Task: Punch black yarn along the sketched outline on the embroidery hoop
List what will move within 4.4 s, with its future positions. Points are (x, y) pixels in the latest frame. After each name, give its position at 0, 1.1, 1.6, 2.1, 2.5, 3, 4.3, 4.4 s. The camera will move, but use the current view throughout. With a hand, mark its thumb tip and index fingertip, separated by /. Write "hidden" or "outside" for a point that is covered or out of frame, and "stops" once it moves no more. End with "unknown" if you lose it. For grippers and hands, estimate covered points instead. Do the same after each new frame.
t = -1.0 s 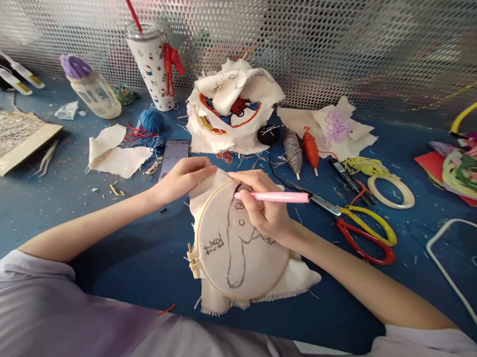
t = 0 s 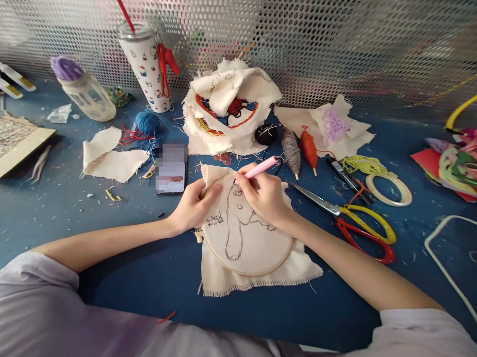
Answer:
pink punch needle: (258, 170) (245, 192) (276, 166) (262, 176) (273, 167) (270, 170) (258, 189) (243, 194)
left hand: (223, 185)/(218, 191) (221, 186)/(214, 198) (222, 184)/(217, 194) (221, 184)/(217, 193) (223, 184)/(219, 193) (221, 182)/(217, 193) (221, 182)/(212, 194) (222, 182)/(207, 196)
right hand: (235, 175)/(238, 182) (226, 188)/(237, 198) (254, 160)/(257, 178) (234, 178)/(242, 191) (248, 166)/(252, 183) (246, 168)/(250, 184) (229, 188)/(239, 199) (223, 195)/(234, 205)

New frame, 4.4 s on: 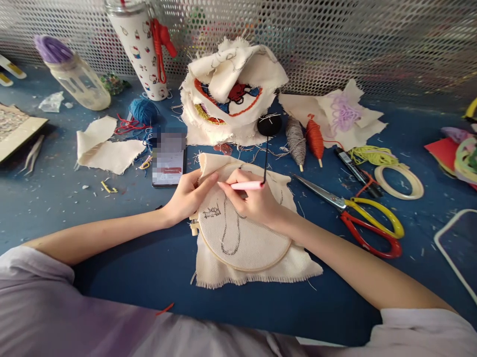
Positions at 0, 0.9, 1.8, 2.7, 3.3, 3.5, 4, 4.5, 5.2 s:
pink punch needle: (244, 185) (268, 165) (246, 183) (268, 170) (263, 186) (248, 188) (276, 167) (275, 169) (269, 170)
left hand: (222, 173)/(206, 187) (224, 180)/(209, 180) (225, 179)/(211, 181) (223, 178)/(213, 180) (224, 177)/(213, 179) (226, 177)/(213, 180) (223, 177)/(215, 177) (223, 175)/(213, 178) (224, 172)/(209, 181)
right hand: (223, 187)/(234, 197) (238, 166)/(246, 181) (224, 185)/(236, 194) (236, 172)/(241, 184) (232, 182)/(241, 192) (227, 186)/(235, 194) (249, 170)/(252, 180) (249, 170)/(252, 180) (241, 169)/(244, 181)

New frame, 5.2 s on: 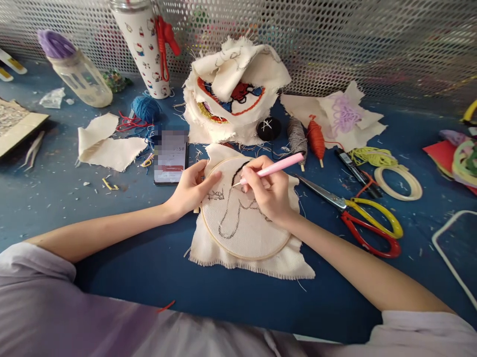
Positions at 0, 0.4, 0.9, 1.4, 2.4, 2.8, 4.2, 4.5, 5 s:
pink punch needle: (273, 169) (278, 162) (258, 184) (274, 162) (243, 184) (272, 165) (280, 162) (255, 180) (277, 168)
left hand: (227, 171)/(212, 179) (225, 172)/(212, 179) (226, 172)/(213, 179) (226, 169)/(208, 179) (224, 169)/(218, 170) (228, 176)/(224, 173) stops
right hand: (244, 168)/(247, 180) (252, 158)/(255, 176) (229, 184)/(242, 198) (248, 158)/(256, 179) (220, 189)/(235, 198) (241, 164)/(249, 177) (252, 157)/(258, 176) (230, 177)/(241, 190) (242, 168)/(250, 183)

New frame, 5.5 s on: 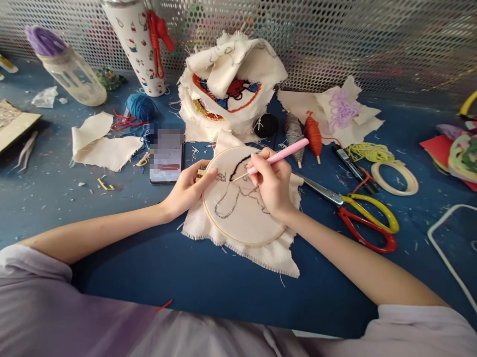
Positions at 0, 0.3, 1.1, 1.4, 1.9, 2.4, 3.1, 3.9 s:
pink punch needle: (277, 157) (248, 178) (272, 157) (272, 156) (248, 180) (264, 158) (267, 160) (270, 154)
right hand: (251, 152)/(255, 172) (225, 179)/(240, 191) (243, 153)/(248, 173) (245, 154)/(252, 174) (217, 182)/(230, 188) (240, 161)/(240, 173) (241, 162)/(242, 175) (246, 156)/(248, 170)

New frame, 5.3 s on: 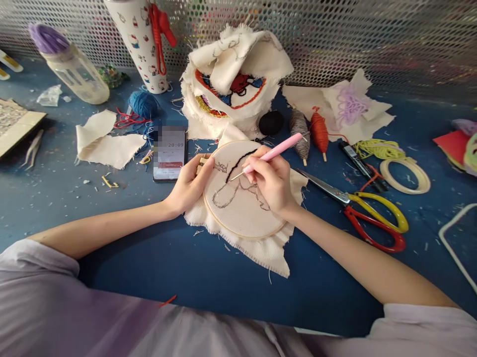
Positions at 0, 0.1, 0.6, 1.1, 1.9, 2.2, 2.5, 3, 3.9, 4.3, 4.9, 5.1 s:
pink punch needle: (272, 154) (271, 154) (269, 160) (256, 175) (259, 173) (263, 163) (266, 160) (245, 179) (267, 162) (263, 167) (264, 161) (264, 160)
right hand: (249, 157)/(250, 172) (248, 158)/(249, 171) (244, 163)/(246, 175) (228, 182)/(233, 190) (228, 181)/(233, 189) (235, 170)/(237, 181) (238, 166)/(242, 178) (220, 188)/(230, 194) (238, 167)/(242, 178) (231, 175)/(239, 185) (236, 165)/(241, 178) (236, 165)/(240, 179)

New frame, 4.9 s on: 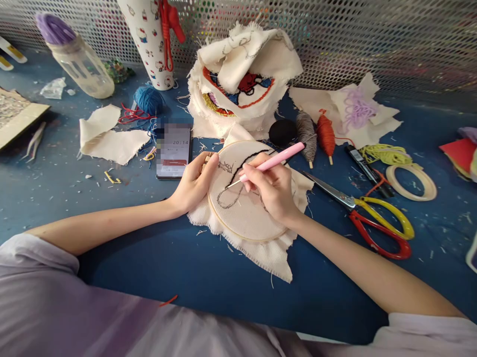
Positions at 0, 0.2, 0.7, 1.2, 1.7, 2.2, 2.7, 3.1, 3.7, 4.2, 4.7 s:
wooden embroidery hoop with sketched fabric: (252, 194) (251, 194) (251, 193) (252, 193) (256, 188) (254, 188) stops
pink punch needle: (272, 162) (272, 161) (269, 169) (253, 186) (269, 166) (277, 160) (266, 170) (249, 170) (271, 160) (270, 159) (251, 176)
right hand: (243, 165)/(247, 178) (243, 165)/(247, 179) (236, 177)/(240, 185) (222, 191)/(228, 194) (235, 168)/(241, 181) (245, 161)/(249, 175) (229, 173)/(235, 178) (219, 177)/(223, 182) (240, 160)/(241, 173) (238, 162)/(243, 174) (222, 178)/(228, 186)

